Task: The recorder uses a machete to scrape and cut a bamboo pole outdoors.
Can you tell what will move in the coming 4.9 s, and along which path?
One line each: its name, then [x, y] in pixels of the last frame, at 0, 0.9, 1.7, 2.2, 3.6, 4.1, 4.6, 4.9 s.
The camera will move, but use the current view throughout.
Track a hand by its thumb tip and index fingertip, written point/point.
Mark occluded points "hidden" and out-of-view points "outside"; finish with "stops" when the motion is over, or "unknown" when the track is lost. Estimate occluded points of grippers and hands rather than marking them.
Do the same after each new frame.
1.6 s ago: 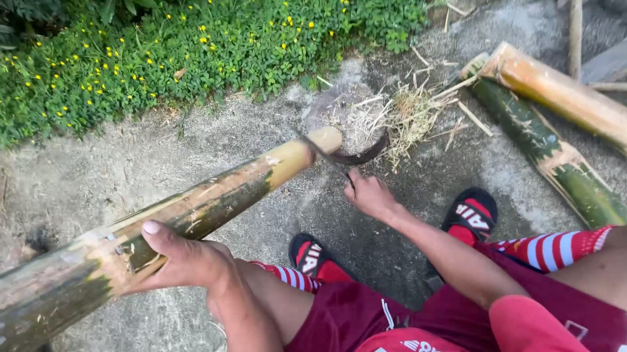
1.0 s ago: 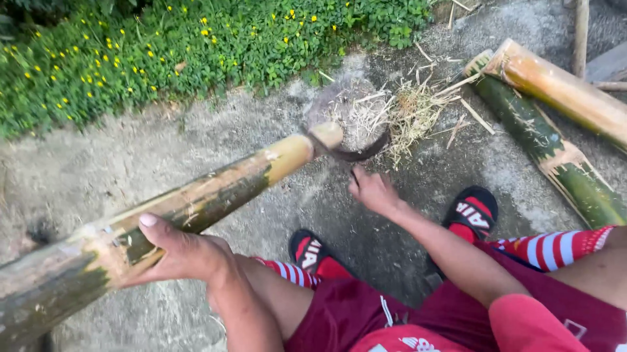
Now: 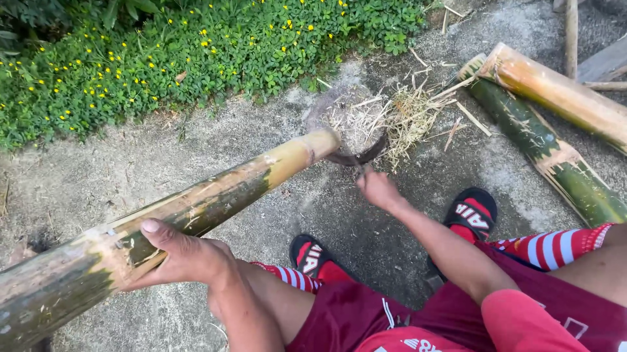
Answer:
thick green bamboo pole with tapered end: [162, 229] [162, 229] [159, 227] [156, 227] [152, 246] [146, 233] [187, 164] [173, 133]
machete: [350, 154] [323, 156] [351, 160] [350, 152] [334, 154] [388, 156] [420, 145] [396, 146]
left hand: [149, 226]/[100, 263] [145, 228]/[101, 263] [141, 229]/[102, 266] [134, 250]/[82, 255] [154, 241]/[102, 237] [173, 222]/[110, 224] [216, 154]/[145, 155] [250, 126]/[170, 124]
right hand: [366, 179]/[367, 171] [353, 186]/[357, 184] [360, 180]/[361, 175] [365, 181]/[366, 181] [358, 185]/[360, 182] [390, 175]/[388, 178] [410, 177]/[410, 176] [390, 168]/[391, 169]

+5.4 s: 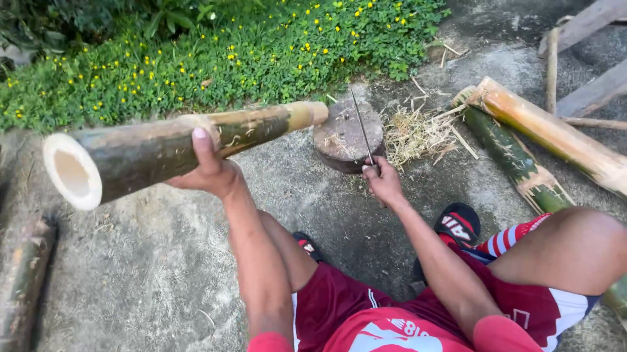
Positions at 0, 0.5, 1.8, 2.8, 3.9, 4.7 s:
thick green bamboo pole with tapered end: [181, 147] [183, 146] [234, 139] [225, 168] [201, 147] [251, 143]
machete: [363, 132] [379, 175] [307, 125] [272, 165] [286, 134] [253, 159]
left hand: [198, 135]/[138, 145] [207, 140]/[137, 142] [214, 136]/[130, 153] [196, 197]/[134, 202] [157, 148]/[104, 153] [252, 185]/[186, 167]
right hand: [366, 168]/[367, 160] [369, 172]/[376, 169] [330, 161]/[326, 158] [301, 188]/[297, 183] [310, 173]/[308, 147] [302, 191]/[303, 174]

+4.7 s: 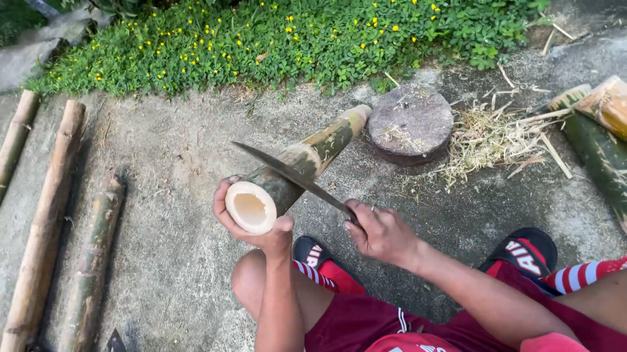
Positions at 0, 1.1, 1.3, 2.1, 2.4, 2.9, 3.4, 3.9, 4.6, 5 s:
thick green bamboo pole with tapered end: [297, 168] [306, 178] [306, 178] [307, 177] [303, 171] [309, 172] [309, 173] stops
machete: [297, 179] [325, 175] [320, 167] [346, 167] [317, 167] [323, 162] [327, 162] [359, 176] [328, 164] [304, 188]
left hand: [292, 224]/[225, 186] [310, 236]/[237, 193] [309, 235]/[237, 190] [310, 231]/[235, 190] [299, 215]/[231, 184] [308, 217]/[241, 185] [309, 218]/[243, 186] [304, 217]/[239, 186] [301, 222]/[239, 192] [301, 225]/[239, 191]
right hand: [348, 222]/[351, 204] [362, 222]/[364, 202] [366, 216]/[368, 199] [375, 206]/[379, 189] [364, 217]/[367, 201] [367, 211]/[370, 190] [369, 207]/[373, 192] [376, 203]/[380, 198] [367, 213]/[371, 201] [357, 234]/[360, 214]

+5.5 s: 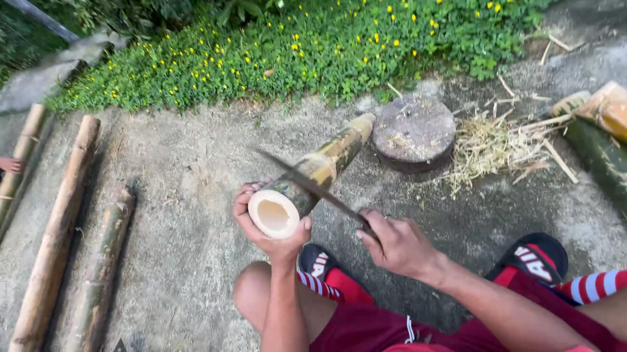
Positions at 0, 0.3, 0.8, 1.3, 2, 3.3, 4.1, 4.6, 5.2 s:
machete: [313, 188] [316, 188] [319, 181] [385, 166] [304, 193] [334, 183] [367, 177] [341, 186] [352, 182]
left hand: [310, 220]/[252, 193] [312, 220]/[253, 193] [311, 215]/[251, 192] [293, 206]/[237, 181] [304, 219]/[245, 194] [316, 220]/[257, 193] [315, 215]/[257, 188] [314, 216]/[256, 193] [312, 218]/[254, 197]
right hand: [361, 231]/[360, 214] [364, 227]/[365, 214] [361, 226]/[363, 207] [400, 197]/[403, 191] [357, 240]/[358, 223] [368, 227]/[361, 211] [388, 206]/[389, 200] [367, 221]/[369, 212] [375, 217]/[378, 204]

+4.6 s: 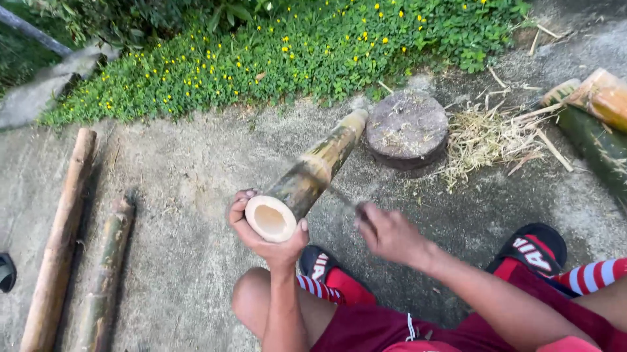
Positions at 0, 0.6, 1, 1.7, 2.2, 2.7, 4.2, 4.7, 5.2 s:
machete: [331, 189] [342, 184] [354, 159] [299, 199] [297, 200] [303, 198] [327, 166] [339, 183] [326, 179]
left hand: [303, 220]/[244, 202] [301, 223]/[243, 205] [292, 219]/[235, 199] [291, 226]/[235, 203] [297, 224]/[241, 202] [301, 226]/[246, 201] [301, 218]/[241, 197] stops
right hand: [358, 222]/[360, 213] [367, 218]/[369, 204] [378, 200]/[381, 191] [350, 241]/[351, 220] [355, 239]/[357, 222] [355, 237]/[356, 217] [363, 211]/[366, 201] [361, 213]/[365, 206] [361, 217]/[363, 209]

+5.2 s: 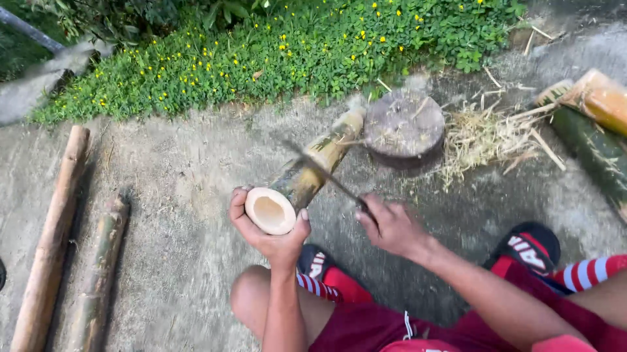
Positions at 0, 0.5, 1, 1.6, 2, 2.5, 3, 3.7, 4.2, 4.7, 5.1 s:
machete: [325, 175] [321, 179] [295, 198] [339, 192] [318, 182] [318, 175] [330, 165] [330, 179] [342, 166] [308, 185] [318, 180]
left hand: [305, 213]/[245, 195] [292, 208]/[233, 191] [303, 219]/[249, 195] [311, 221]/[256, 198] [314, 216]/[257, 192] [313, 216]/[258, 192] [314, 219]/[256, 193] [308, 216]/[250, 192] [307, 214]/[250, 191] [309, 208]/[252, 186] [311, 210]/[254, 190]
right hand: [360, 213]/[362, 205] [357, 225]/[358, 213] [348, 244]/[350, 224] [361, 226]/[365, 215] [359, 225]/[364, 218] [361, 218]/[364, 214] [363, 204]/[367, 199] [358, 217]/[362, 204] [374, 199]/[379, 190] [356, 232]/[357, 217] [358, 224]/[361, 216]

